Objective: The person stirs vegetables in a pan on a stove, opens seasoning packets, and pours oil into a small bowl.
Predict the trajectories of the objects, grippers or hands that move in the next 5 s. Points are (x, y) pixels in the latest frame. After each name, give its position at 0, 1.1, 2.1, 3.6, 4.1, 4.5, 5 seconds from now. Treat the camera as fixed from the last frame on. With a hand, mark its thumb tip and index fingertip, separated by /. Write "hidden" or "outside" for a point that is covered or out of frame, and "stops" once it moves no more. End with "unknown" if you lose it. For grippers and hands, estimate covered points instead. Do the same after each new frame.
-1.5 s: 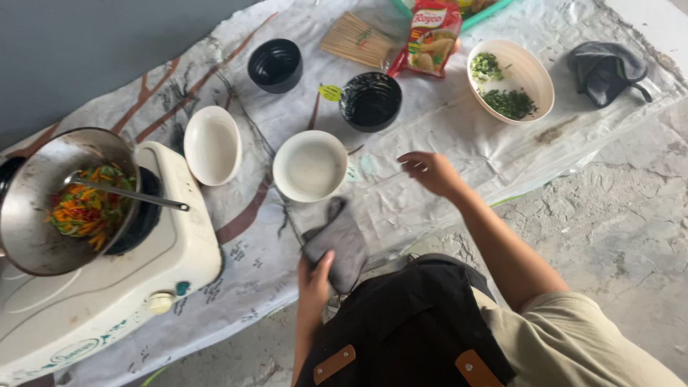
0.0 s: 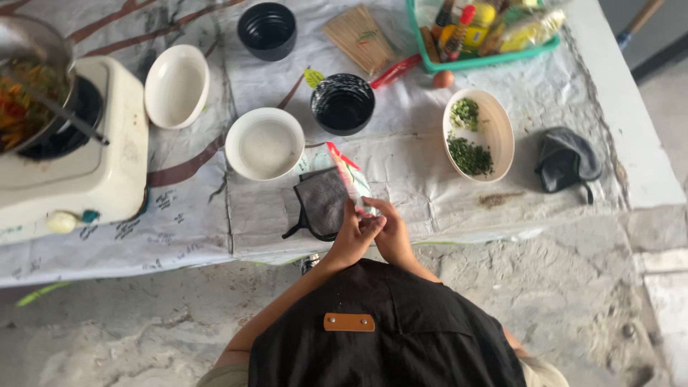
red and white Royco seasoning pouch: (351, 180) outside hidden hidden hidden (72, 11) (59, 19)
left hand: (378, 223)/(360, 193) (211, 243)/(210, 235) (193, 225)/(191, 217) stops
right hand: (373, 217)/(371, 203) (173, 25)/outside unknown

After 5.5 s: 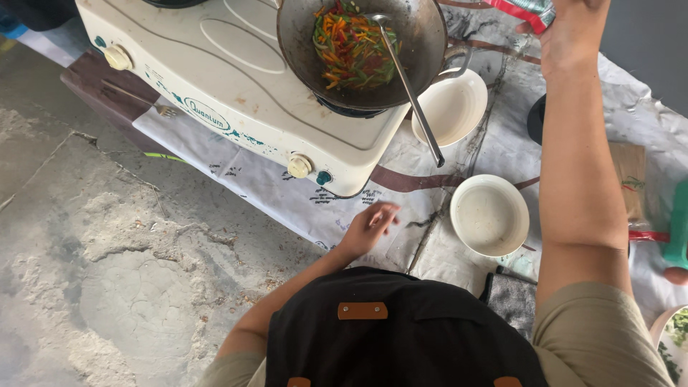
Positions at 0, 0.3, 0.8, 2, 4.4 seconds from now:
red and white Royco seasoning pouch: (522, 10) (491, 8) (459, 13) (457, 14) outside
long metal spatula: (409, 88) (405, 87) (348, 91) (356, 98) (394, 108)
left hand: (392, 216)/(400, 209) (412, 149)/(429, 138) (331, 149)/(353, 135) (345, 155)/(368, 143) (378, 238)/(373, 240)
right hand: outside outside outside (491, 6)/outside outside

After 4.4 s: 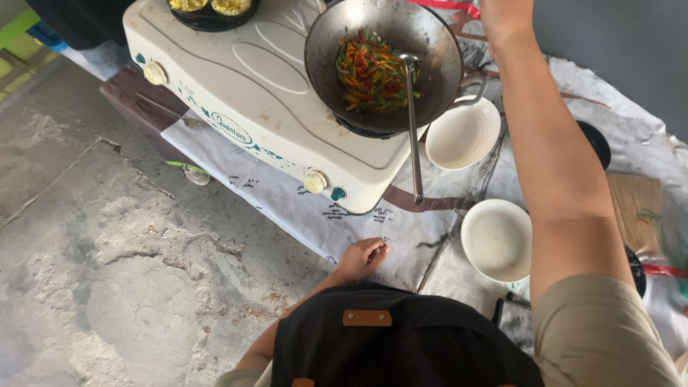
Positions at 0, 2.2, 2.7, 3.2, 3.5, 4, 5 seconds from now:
red and white Royco seasoning pouch: (449, 5) hidden (437, 32) (503, 39) (492, 38) (495, 47) (553, 255)
long metal spatula: (413, 127) (413, 127) (413, 127) (413, 127) (400, 115) (377, 119) (425, 151)
left hand: (387, 249)/(382, 252) (385, 241)/(379, 244) (385, 243)/(378, 247) (389, 216)/(405, 217) (401, 168)/(417, 165) (369, 175)/(383, 166) (551, 331)/(554, 310)

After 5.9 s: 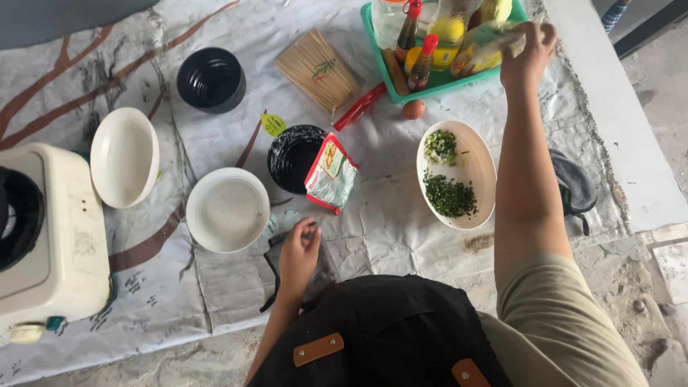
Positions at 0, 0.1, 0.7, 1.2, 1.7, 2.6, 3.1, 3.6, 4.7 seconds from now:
clear plastic bag of seasoning packets: (487, 47) (488, 36) (378, 230) (334, 301) (327, 305) (320, 327) (285, 361) (307, 337) (319, 318)
left hand: (321, 229)/(311, 218) (315, 236)/(308, 225) (338, 243)/(344, 231) (343, 259)/(343, 255) (325, 249)/(320, 247) (297, 293)/(303, 303) (324, 316)/(309, 319) (326, 313)/(312, 321) (360, 314)/(335, 298)
right hand: (512, 45)/(527, 19) (524, 27)/(529, 12) (428, 190)/(426, 171) (365, 267)/(371, 249) (380, 248)/(382, 248) (367, 309)/(352, 301) (343, 332)/(335, 327) (371, 294)/(380, 248) (380, 274)/(383, 236)

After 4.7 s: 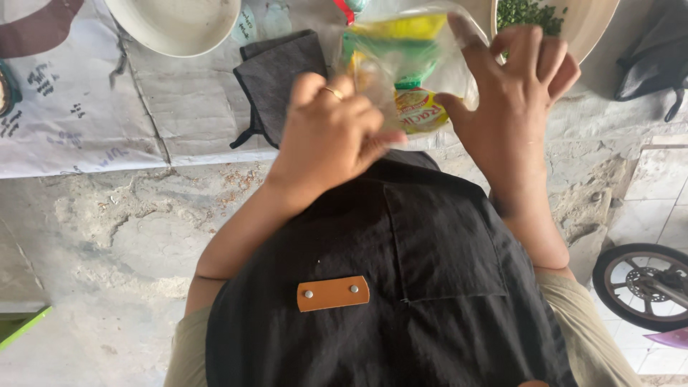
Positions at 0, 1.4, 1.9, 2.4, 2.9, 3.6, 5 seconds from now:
clear plastic bag of seasoning packets: (406, 73) (403, 78) (406, 92) (413, 90) (412, 89) (402, 86) (403, 81)
left hand: (410, 151)/(369, 134) (346, 91)/(360, 29) (347, 102)/(372, 43) (352, 101)/(367, 50) (347, 107)/(357, 55) (340, 116)/(350, 57) (343, 110)/(344, 51)
right hand: (436, 105)/(457, 34) (422, 82)/(427, 44) (427, 127)/(443, 126) (421, 128)/(462, 64) (440, 129)/(444, 110) (448, 85)/(453, 74) (405, 99)/(393, 83)

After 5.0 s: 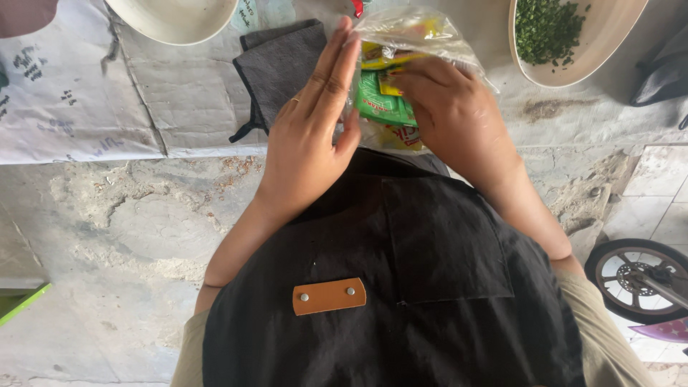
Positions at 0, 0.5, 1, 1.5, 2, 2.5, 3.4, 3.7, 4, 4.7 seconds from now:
left hand: (347, 112)/(347, 52) (338, 103)/(337, 54) (344, 115)/(344, 60) (332, 109)/(328, 60) (337, 113)/(334, 63) (347, 124)/(354, 68) (352, 149)/(362, 80) (358, 163)/(365, 87) (364, 166)/(370, 83) (366, 155)/(368, 71)
right hand: (413, 99)/(401, 83) (403, 107)/(405, 87) (429, 70)/(414, 47) (402, 78)/(415, 69) (416, 104)/(402, 81) (431, 83)/(441, 83) (430, 89)/(439, 79) (430, 120)/(442, 124) (439, 105)/(455, 94) (437, 116)/(440, 108)

